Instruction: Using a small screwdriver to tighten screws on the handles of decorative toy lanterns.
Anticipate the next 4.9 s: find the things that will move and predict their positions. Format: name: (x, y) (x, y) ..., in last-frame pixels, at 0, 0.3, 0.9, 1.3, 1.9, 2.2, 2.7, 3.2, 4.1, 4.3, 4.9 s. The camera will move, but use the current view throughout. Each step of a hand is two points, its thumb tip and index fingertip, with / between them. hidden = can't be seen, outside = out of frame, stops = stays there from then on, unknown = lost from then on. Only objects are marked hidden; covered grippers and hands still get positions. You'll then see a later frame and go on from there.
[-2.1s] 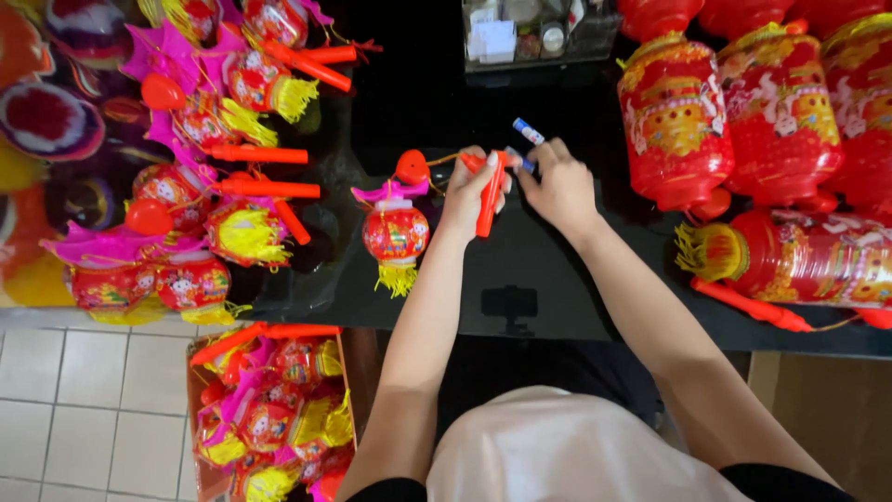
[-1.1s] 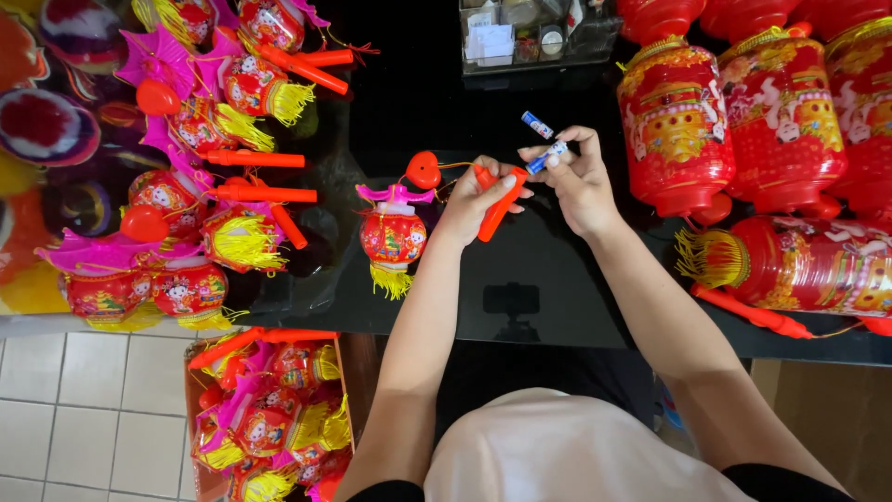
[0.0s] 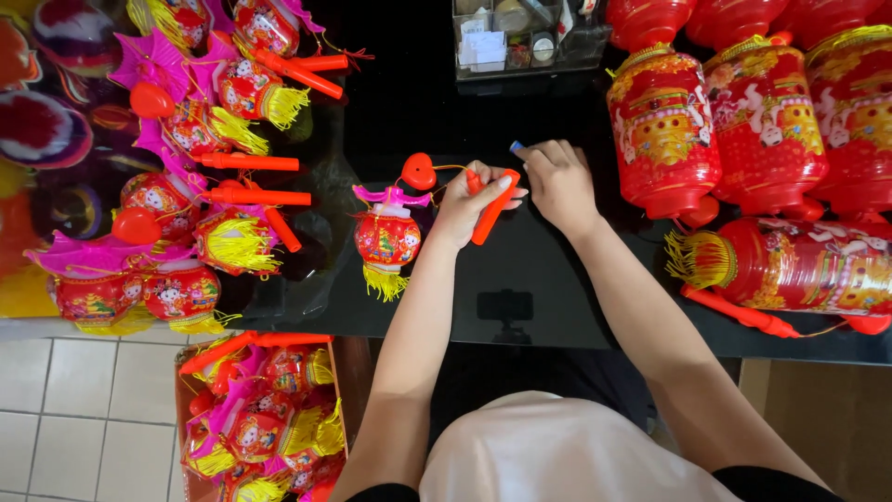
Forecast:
red plastic lantern handle tube: (493, 208) (494, 205) (494, 212) (491, 194) (494, 185) (500, 186) (499, 194) (506, 183) (513, 190) (510, 188) (502, 183)
blue and white battery: (523, 151) (532, 152) (531, 168) (499, 154) hidden hidden hidden hidden hidden hidden hidden
left hand: (509, 180)/(486, 184) (509, 177)/(486, 186) (519, 184)/(489, 191) (501, 169)/(475, 187) (457, 151)/(463, 154) (478, 156)/(472, 154) (475, 159)/(481, 145) (480, 159)/(474, 149) (482, 166)/(487, 143) (487, 167)/(486, 150) (485, 166)/(481, 143)
right hand: (527, 162)/(519, 154) (539, 158)/(538, 143) (538, 163)/(542, 147) (493, 204)/(515, 139) (499, 199)/(494, 166) (499, 200)/(496, 173) (503, 206)/(496, 185) (510, 196)/(508, 174) (525, 180)/(507, 172) (507, 201)/(510, 180) (517, 187)/(507, 182)

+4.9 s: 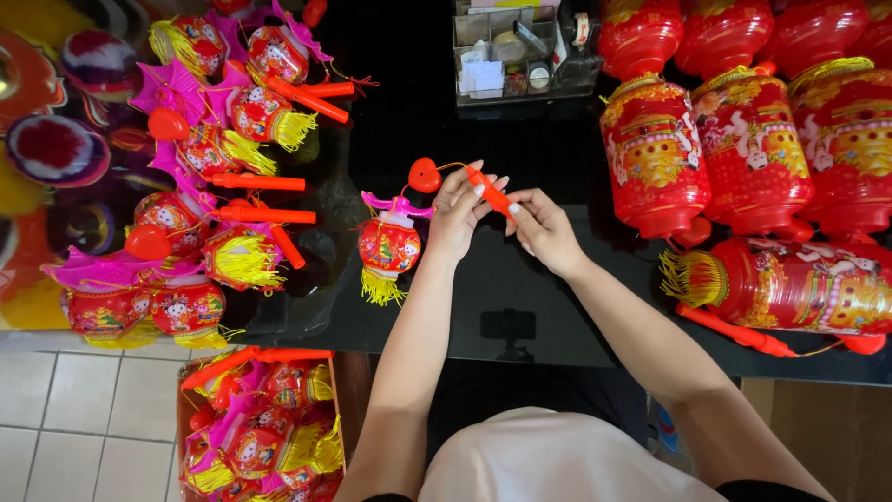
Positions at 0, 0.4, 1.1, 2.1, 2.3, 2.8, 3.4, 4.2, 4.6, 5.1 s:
red plastic lantern handle tube: (500, 202) (509, 208) (515, 218) (515, 219) (517, 220) (520, 227) (509, 208) (514, 229) (520, 227) (518, 221)
left hand: (483, 186)/(480, 164) (491, 190)/(483, 169) (499, 194)/(494, 176) (500, 195)/(493, 179) (501, 196)/(493, 182) (499, 202)/(496, 185) (499, 196)/(488, 186) (498, 211)/(504, 187) (498, 199)/(503, 176) (504, 201)/(508, 177)
right hand: (515, 206)/(505, 201) (506, 217)/(509, 208) (519, 203)/(504, 207) (513, 212)/(503, 215) (520, 202)/(499, 209) (516, 205)/(504, 233) (511, 211)/(505, 203) (520, 206)/(503, 236) (515, 202)/(503, 225) (523, 198)/(506, 235)

